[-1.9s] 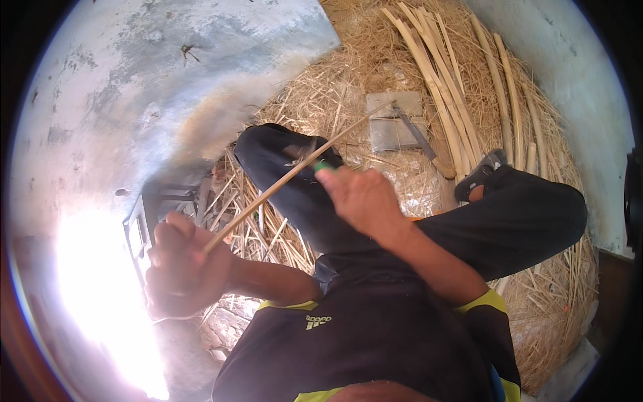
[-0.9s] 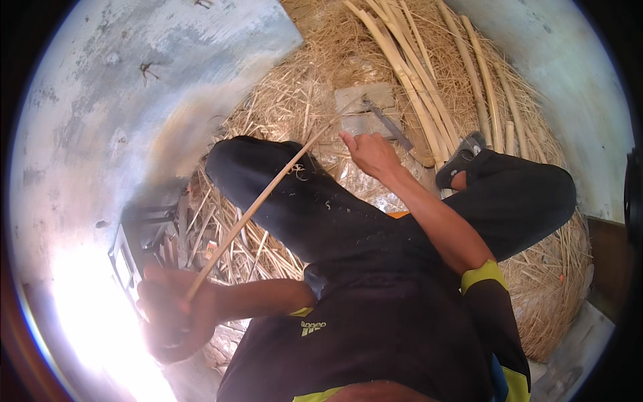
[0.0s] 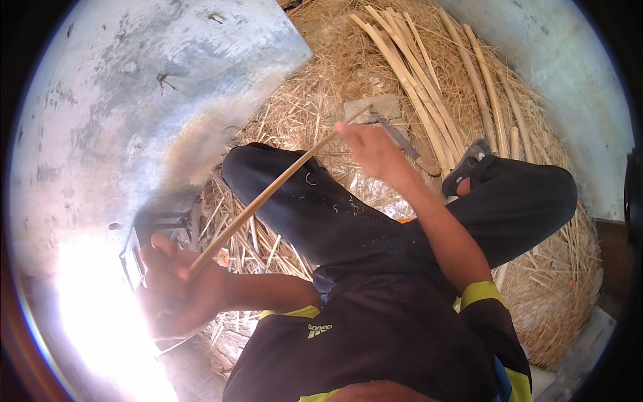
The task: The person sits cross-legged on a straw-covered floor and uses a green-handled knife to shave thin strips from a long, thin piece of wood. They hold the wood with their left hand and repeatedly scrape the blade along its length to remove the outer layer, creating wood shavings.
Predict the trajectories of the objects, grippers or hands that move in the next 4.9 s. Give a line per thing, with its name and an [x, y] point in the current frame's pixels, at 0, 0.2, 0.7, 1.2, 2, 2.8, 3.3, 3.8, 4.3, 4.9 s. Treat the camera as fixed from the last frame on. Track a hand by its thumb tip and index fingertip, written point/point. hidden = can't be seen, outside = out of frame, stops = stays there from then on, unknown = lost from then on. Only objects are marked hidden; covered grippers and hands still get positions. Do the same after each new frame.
long thin bamboo strip: [277, 183] [284, 179] [278, 179] [275, 189] [286, 189] [282, 178] [280, 179] [275, 195] [279, 205] [266, 195]
green-handled knife: [337, 123] [341, 134] [299, 177] [288, 210] [313, 172] [342, 142] [360, 130] [276, 219] [308, 194] [292, 183]
left hand: [142, 307]/[176, 308] [143, 299]/[176, 302] [136, 297]/[175, 298] [149, 327]/[190, 323] [154, 324]/[191, 320] [146, 304]/[180, 305] [144, 301]/[177, 307] [151, 318]/[181, 308] [159, 324]/[201, 319] [141, 300]/[177, 300]
right hand: [343, 126]/[351, 139] [345, 134]/[358, 151] [311, 178]/[327, 191] [297, 220]/[321, 226] [313, 185]/[335, 196] [339, 145]/[355, 156] [367, 133]/[380, 148] [291, 223]/[314, 231] [320, 199]/[336, 208] [309, 179]/[332, 186]

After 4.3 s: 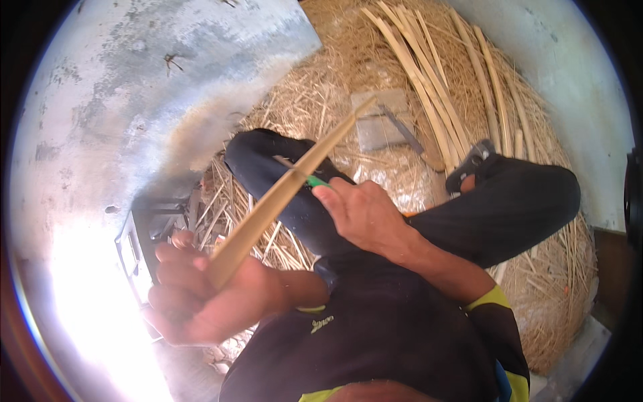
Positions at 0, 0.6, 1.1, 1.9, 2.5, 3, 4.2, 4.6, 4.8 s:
long thin bamboo strip: [287, 185] [272, 175] [276, 173] [282, 170] [284, 178] [288, 162] [287, 149] [284, 179] [293, 192]
green-handled knife: [312, 180] [296, 169] [327, 141] [334, 127] [361, 108] [362, 103] [377, 80] [309, 202] [320, 203]
left hand: [149, 316]/[196, 312] [130, 289]/[169, 289] [135, 289]/[172, 292] [137, 286]/[175, 292] [143, 302]/[183, 303] [140, 279]/[174, 289] [123, 289]/[169, 287] [166, 328]/[219, 318] [175, 352]/[234, 327]
right hand: [326, 186]/[341, 196] [314, 165]/[337, 174] [334, 143]/[349, 159] [340, 130]/[361, 146] [361, 112]/[375, 121] [368, 104]/[381, 112] [380, 83]/[383, 95] [324, 210]/[338, 217] [329, 210]/[345, 219]

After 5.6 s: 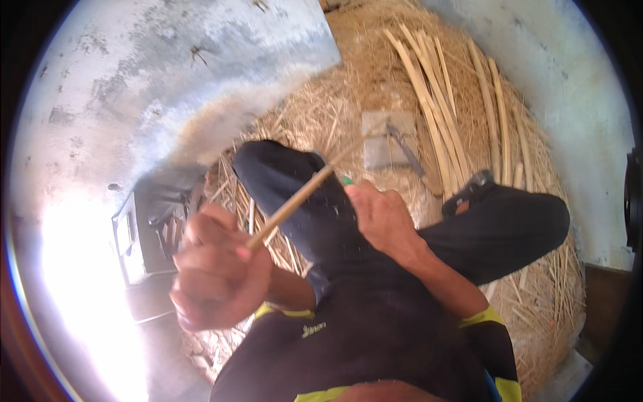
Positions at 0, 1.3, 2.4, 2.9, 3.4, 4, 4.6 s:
long thin bamboo strip: [314, 182] [300, 192] [327, 180] [324, 173] [324, 176] [310, 169] [322, 176]
green-handled knife: [348, 182] [312, 202] [341, 164] [347, 159] [369, 147] [356, 146] [421, 157]
left hand: [233, 261]/[222, 293] [161, 280]/[216, 281] [165, 285]/[216, 290] [160, 275]/[206, 283] [159, 272]/[205, 280] [150, 256]/[186, 266] [159, 274]/[194, 283]
right hand: [352, 190]/[363, 200] [324, 205]/[342, 212] [347, 174]/[354, 186] [350, 170]/[358, 182] [367, 153]/[376, 164] [361, 146]/[370, 158] [409, 148]/[415, 155]

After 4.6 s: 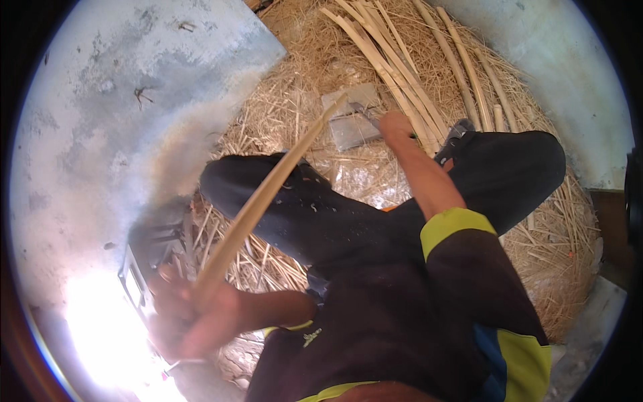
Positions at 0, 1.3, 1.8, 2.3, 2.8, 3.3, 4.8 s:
long thin bamboo strip: [266, 191] [277, 220] [284, 211] [288, 205] [263, 214] [259, 233] [254, 220]
green-handled knife: [382, 123] [281, 252] [317, 181] [300, 224] [287, 196] [273, 238] [289, 188]
left hand: [156, 337]/[187, 335] [217, 389]/[252, 357] [212, 390]/[248, 362] [203, 388]/[238, 363] [178, 344]/[206, 338] [158, 373]/[210, 345] [161, 367]/[202, 343]
right hand: [366, 118]/[375, 123] [299, 259]/[323, 258] [319, 207]/[334, 213] [306, 224]/[325, 228] [295, 202]/[312, 199] [288, 257]/[300, 247] [292, 207]/[309, 205]

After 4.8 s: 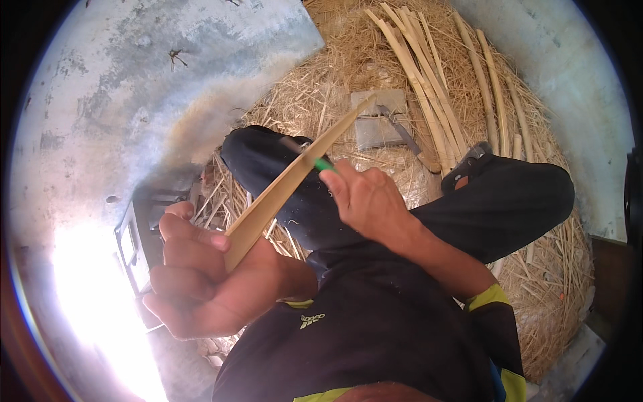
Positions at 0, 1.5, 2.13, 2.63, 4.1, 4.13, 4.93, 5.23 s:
long thin bamboo strip: [296, 172] [292, 99] [290, 63] [278, 86] [244, 164] [250, 165] [269, 164] [229, 162]
green-handled knife: [321, 164] [320, 141] [344, 118] [342, 126] [283, 210] [285, 209] [329, 162] [326, 170]
left hand: [151, 300]/[204, 285] [105, 237]/[172, 245] [102, 200]/[178, 210] [198, 188]/[154, 215] [142, 266]/[180, 243] [147, 273]/[189, 248] [148, 281]/[186, 258] [153, 275]/[196, 245]
right hand: [321, 181]/[336, 185] [334, 160]/[339, 150] [350, 133]/[359, 128] [349, 141]/[357, 135] [307, 222]/[309, 210] [304, 227]/[308, 215] [333, 178]/[343, 171] [321, 178]/[329, 175]

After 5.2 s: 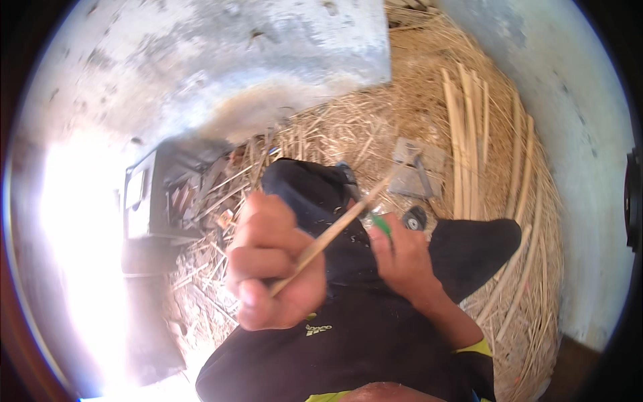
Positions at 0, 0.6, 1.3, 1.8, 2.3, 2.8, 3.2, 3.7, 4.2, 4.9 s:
long thin bamboo strip: [344, 219] [359, 225] [376, 227] [369, 200] [361, 210] [388, 223] [385, 215] [366, 198] [369, 206] [333, 188]
green-handled knife: [379, 222] [365, 222] [408, 196] [383, 189] [369, 205] [370, 231] [405, 200] [370, 208] [386, 192] [393, 152]
left hand: [247, 293]/[283, 271] [231, 292]/[291, 273] [254, 314]/[292, 288] [224, 287]/[257, 281] [226, 281]/[266, 276] [270, 327]/[293, 301] [255, 318]/[284, 300] [229, 280]/[251, 268] [237, 292]/[267, 280] [202, 256]/[221, 250]
right hand: [374, 229]/[379, 226] [372, 231]/[381, 230] [403, 212]/[413, 212] [386, 199]/[389, 197] [371, 222]/[377, 215] [383, 234]/[392, 235] [401, 216]/[406, 217] [372, 220]/[381, 220] [385, 208]/[394, 207] [395, 164]/[401, 161]

